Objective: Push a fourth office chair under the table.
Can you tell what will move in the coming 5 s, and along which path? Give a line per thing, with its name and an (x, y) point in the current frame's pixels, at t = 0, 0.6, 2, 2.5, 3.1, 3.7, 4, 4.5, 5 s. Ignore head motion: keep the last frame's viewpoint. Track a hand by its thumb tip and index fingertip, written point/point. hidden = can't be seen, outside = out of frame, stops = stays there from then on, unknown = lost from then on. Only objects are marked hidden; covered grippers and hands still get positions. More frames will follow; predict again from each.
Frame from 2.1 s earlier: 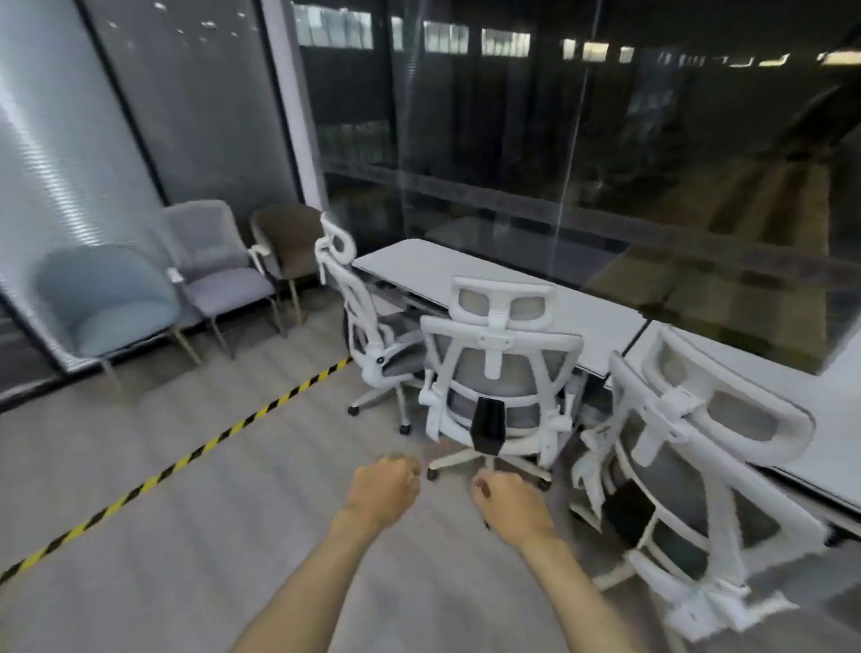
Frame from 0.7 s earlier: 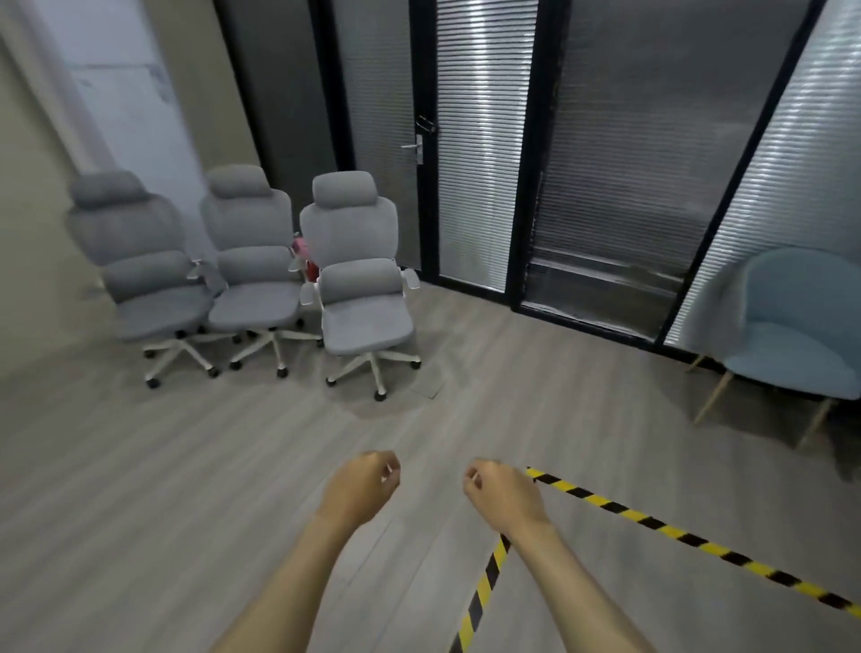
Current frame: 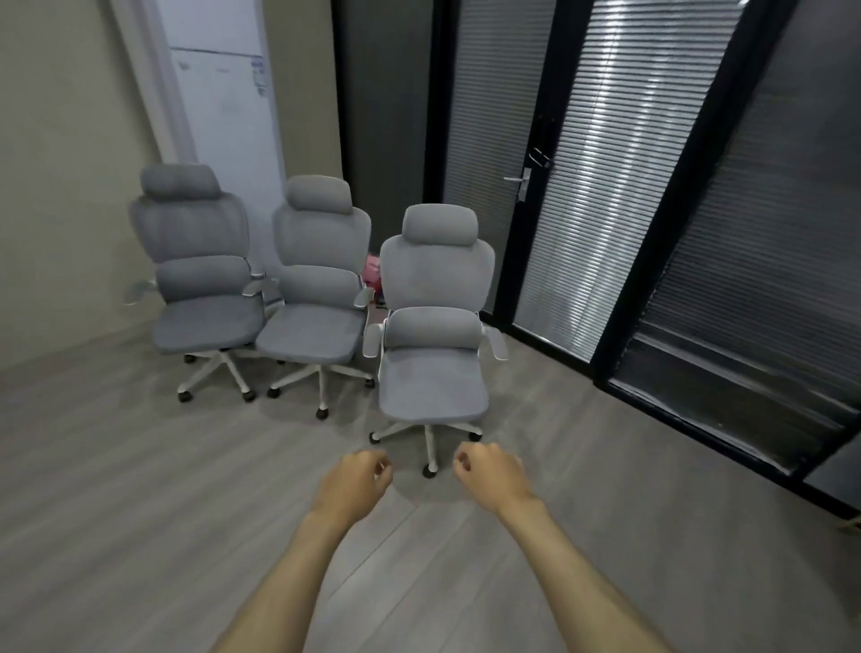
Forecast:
gray office chair with white frame: (433, 337) (433, 337) (436, 312) (452, 326) (520, 370) (597, 452) (653, 480) (763, 563) outside
left hand: (389, 467)/(389, 469) (386, 308)/(386, 313) (421, 210)/(423, 208) (442, 218)/(446, 219) (504, 248)/(511, 254) (636, 308)/(647, 309) (722, 349)/(736, 356) outside outside
right hand: (457, 459)/(458, 462) (427, 311)/(427, 316) (430, 227)/(435, 223) (443, 237)/(456, 228) (497, 265)/(509, 265) (615, 339)/(621, 347) (686, 389)/(696, 405) (860, 485)/outside outside

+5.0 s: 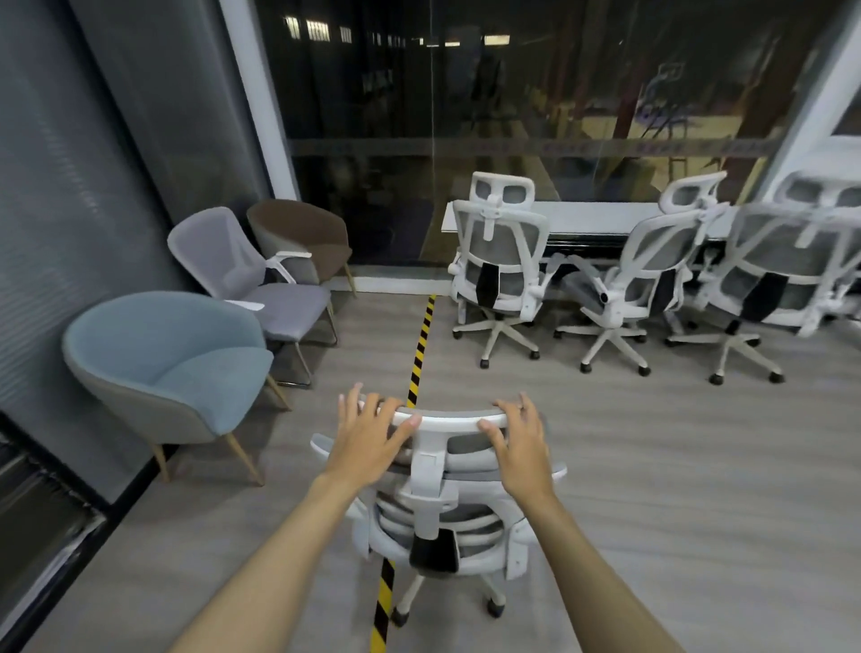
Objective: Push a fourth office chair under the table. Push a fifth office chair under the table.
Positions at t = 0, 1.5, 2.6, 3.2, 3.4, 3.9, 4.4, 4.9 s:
gray office chair with white frame: (437, 505) (529, 287) (542, 274) (550, 286) (550, 286) (550, 286) hidden hidden
left hand: (412, 416)/(399, 410) (548, 241)/(536, 245) (532, 239)/(528, 229) (501, 298)/(495, 295) (480, 330)/(472, 329) (381, 615)/(360, 612) unknown
right hand: (483, 421)/(489, 405) (563, 231)/(589, 220) (571, 232)/(573, 226) (541, 280)/(541, 283) (518, 306)/(520, 310) (420, 511)/(408, 507) outside unknown

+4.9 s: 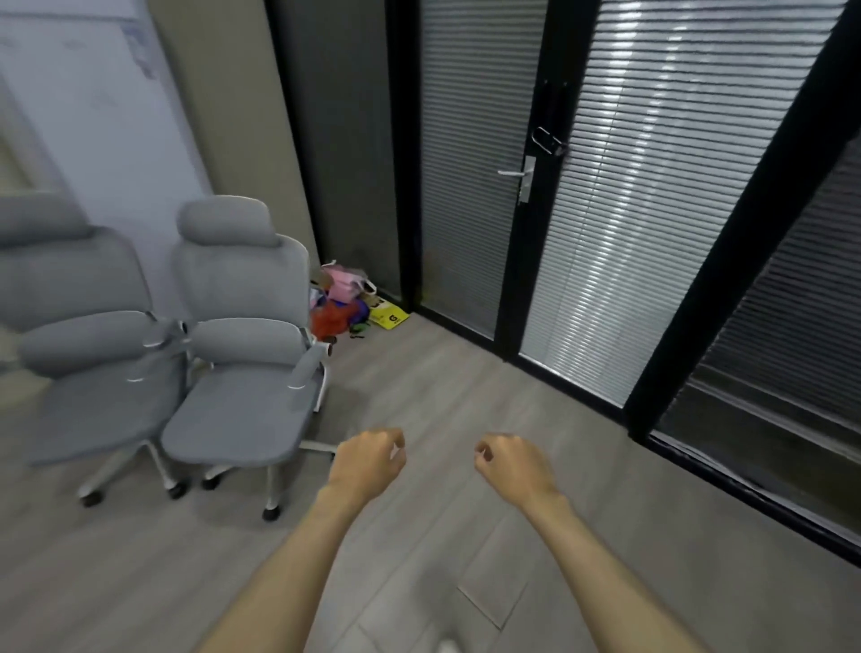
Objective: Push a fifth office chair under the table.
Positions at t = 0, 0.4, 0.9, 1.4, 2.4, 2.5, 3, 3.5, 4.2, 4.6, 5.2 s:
gray office chair with white frame: (245, 350) (245, 350) (245, 350) (260, 330) (240, 356) (234, 364) (189, 436) (122, 575) outside outside hidden
left hand: (402, 451)/(401, 444) (342, 328)/(340, 331) (273, 262)/(273, 265) (237, 209)/(233, 206) (193, 207)/(195, 216) (188, 213)/(191, 223) (132, 258)/(133, 266) (27, 357)/outside outside outside unknown
right hand: (479, 454)/(479, 453) (409, 323)/(410, 330) (321, 252)/(323, 257) (273, 202)/(272, 206) (216, 207)/(219, 216) (212, 214)/(215, 222) (142, 260)/(123, 263) outside outside unknown

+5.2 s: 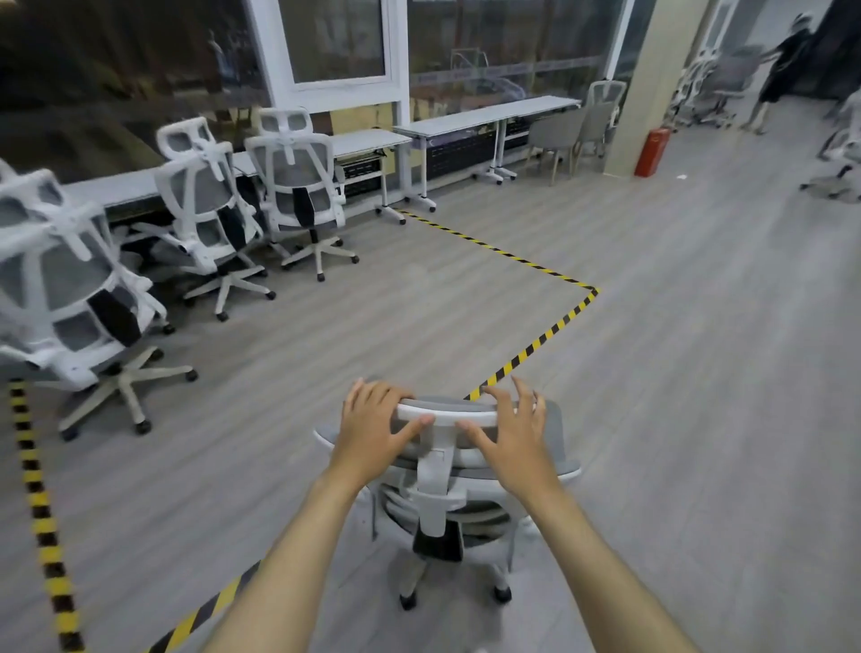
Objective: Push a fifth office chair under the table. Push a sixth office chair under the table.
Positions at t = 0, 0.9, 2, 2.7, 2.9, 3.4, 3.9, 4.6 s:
gray office chair with white frame: (444, 491) (326, 254) (226, 184) (171, 166) (163, 164) (160, 162) (164, 170) hidden
left hand: (429, 411)/(412, 405) (318, 235)/(305, 239) (210, 165)/(204, 174) (163, 152)/(160, 158) (157, 150)/(155, 154) (166, 151)/(168, 154) (259, 173)/(263, 175) (422, 313)/(429, 316)
right hand: (464, 420)/(484, 390) (333, 240)/(352, 234) (226, 180)/(240, 179) (178, 161)/(193, 161) (172, 159)/(186, 155) (190, 167)/(191, 150) (278, 187)/(285, 188) (418, 345)/(429, 353)

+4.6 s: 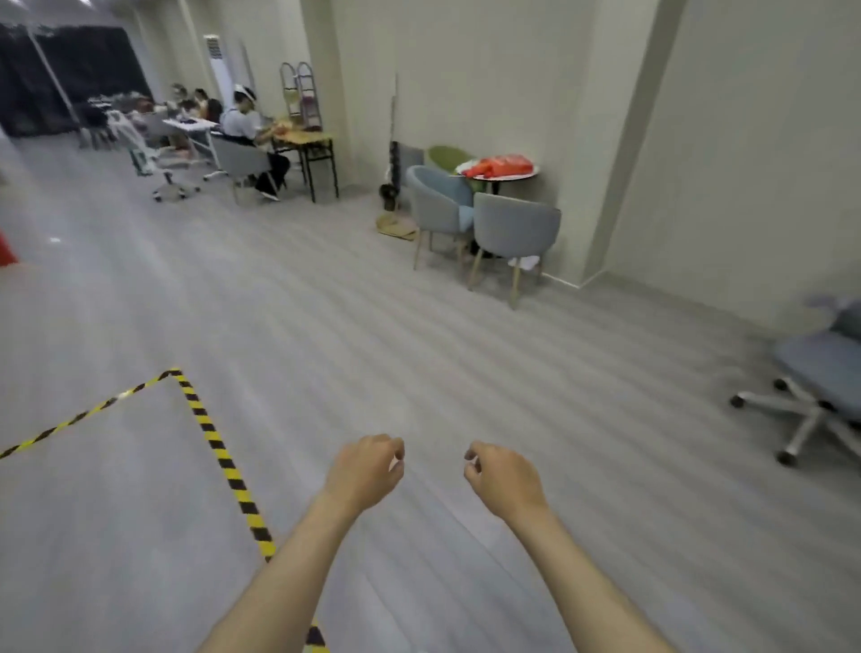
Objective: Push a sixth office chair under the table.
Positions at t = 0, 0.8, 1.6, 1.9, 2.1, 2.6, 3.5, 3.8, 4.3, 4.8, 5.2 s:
gray office chair with white frame: (823, 370) (823, 370) (823, 370) (823, 370) (823, 370) (823, 370) outside outside outside (847, 276) (766, 276)
left hand: (402, 458)/(400, 454) (730, 349)/(728, 351) outside outside outside outside outside outside outside (835, 228)/(812, 218) (760, 230)/(735, 239)
right hand: (468, 461)/(467, 456) (819, 391)/(815, 397) outside outside outside outside outside outside outside outside/(850, 232) (735, 225)/(713, 219)

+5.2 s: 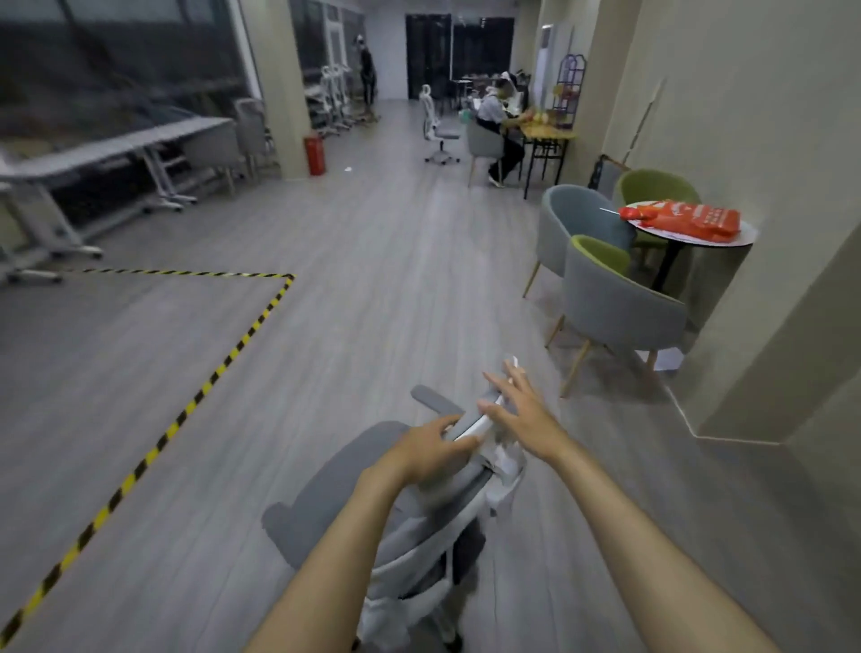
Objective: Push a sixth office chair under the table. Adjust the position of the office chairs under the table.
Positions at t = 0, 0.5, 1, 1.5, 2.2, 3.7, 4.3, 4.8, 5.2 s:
gray office chair with white frame: (410, 512) (350, 451) (265, 418) (171, 398) (54, 365) outside outside (12, 323) (12, 323)
left hand: (480, 437)/(472, 427) (342, 336)/(327, 358) (206, 305)/(192, 313) (74, 284)/(51, 285) outside outside outside outside outside
right hand: (479, 404)/(482, 374) (342, 345)/(344, 322) (222, 293)/(229, 290) (88, 269)/(104, 268) outside outside outside outside outside

